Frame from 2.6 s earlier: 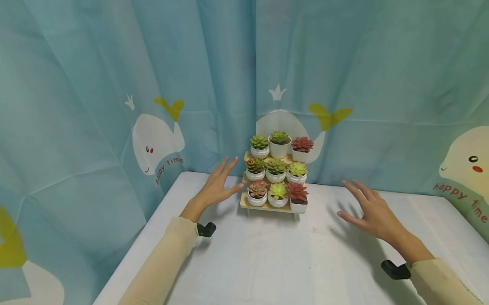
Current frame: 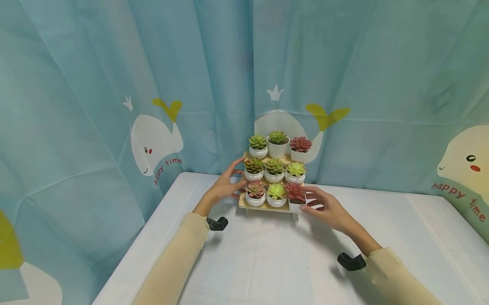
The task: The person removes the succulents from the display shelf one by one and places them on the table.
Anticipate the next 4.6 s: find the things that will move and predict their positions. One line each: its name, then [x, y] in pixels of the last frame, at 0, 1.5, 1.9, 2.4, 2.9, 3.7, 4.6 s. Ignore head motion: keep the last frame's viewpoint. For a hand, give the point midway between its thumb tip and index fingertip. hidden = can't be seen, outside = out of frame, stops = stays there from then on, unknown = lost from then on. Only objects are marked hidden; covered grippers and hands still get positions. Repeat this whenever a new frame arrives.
red succulent in square white pot: [296, 197] [303, 196] [312, 189] [321, 184] [328, 182] [329, 180] [323, 185]
right hand: [301, 198] [307, 197] [316, 192] [325, 187] [333, 184] [334, 182] [326, 187]

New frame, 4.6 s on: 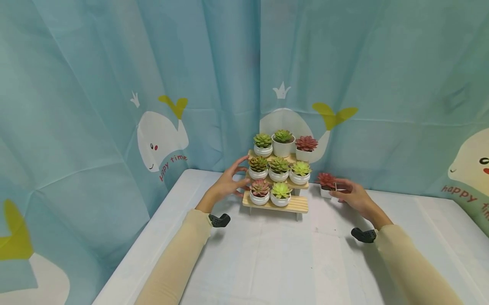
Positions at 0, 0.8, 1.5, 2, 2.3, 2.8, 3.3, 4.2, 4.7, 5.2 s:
right hand: [331, 187] [332, 187] [338, 185] [344, 187] [344, 190] [332, 196] [310, 196] [285, 196] stops

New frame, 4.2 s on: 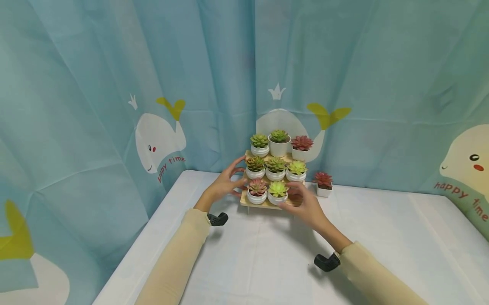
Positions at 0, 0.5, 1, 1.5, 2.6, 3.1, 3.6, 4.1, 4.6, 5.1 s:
lime green succulent in round white pot: [277, 193] [278, 193] [278, 193] [279, 195] [290, 190] [303, 190] [328, 188] [345, 184] [352, 187] [353, 190]
right hand: [282, 195] [280, 195] [279, 195] [281, 196] [293, 191] [306, 192] [330, 188] [349, 186] [355, 187] [357, 191]

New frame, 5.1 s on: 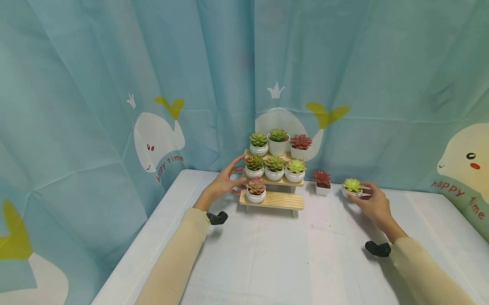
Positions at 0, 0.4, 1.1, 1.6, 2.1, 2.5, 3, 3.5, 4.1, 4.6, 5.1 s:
right hand: [355, 189] [356, 190] [357, 191] [357, 191] [360, 189] [364, 184] [362, 179] [358, 175] [346, 172] [329, 176] [309, 185]

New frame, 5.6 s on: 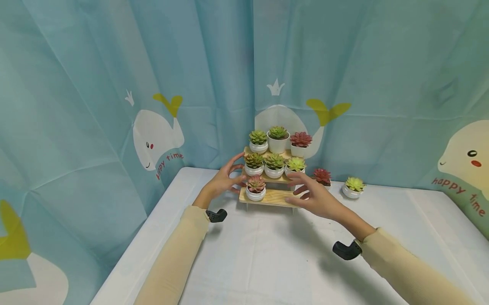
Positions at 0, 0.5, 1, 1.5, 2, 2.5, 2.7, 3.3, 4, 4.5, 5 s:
pink-green succulent in round white pot: [256, 188] [256, 188] [256, 188] [256, 188] [255, 188] [256, 188] [256, 188] [257, 187] [260, 186] [271, 190] [299, 193]
right hand: [286, 188] [270, 189] [262, 190] [258, 190] [258, 190] [257, 190] [257, 190] [258, 188] [261, 187] [273, 191] [301, 194]

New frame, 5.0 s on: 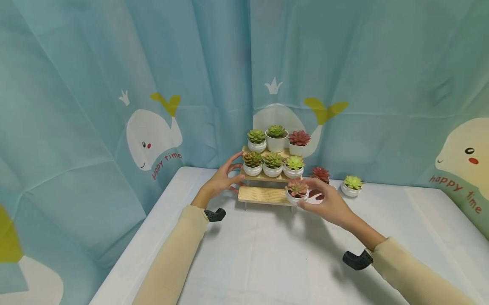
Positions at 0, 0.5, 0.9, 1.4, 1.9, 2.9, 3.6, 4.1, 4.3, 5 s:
pink-green succulent in round white pot: [297, 191] [332, 186] [356, 183] [371, 183] [380, 184] [379, 189] stops
right hand: [299, 192] [335, 188] [361, 185] [374, 186] [384, 187] stops

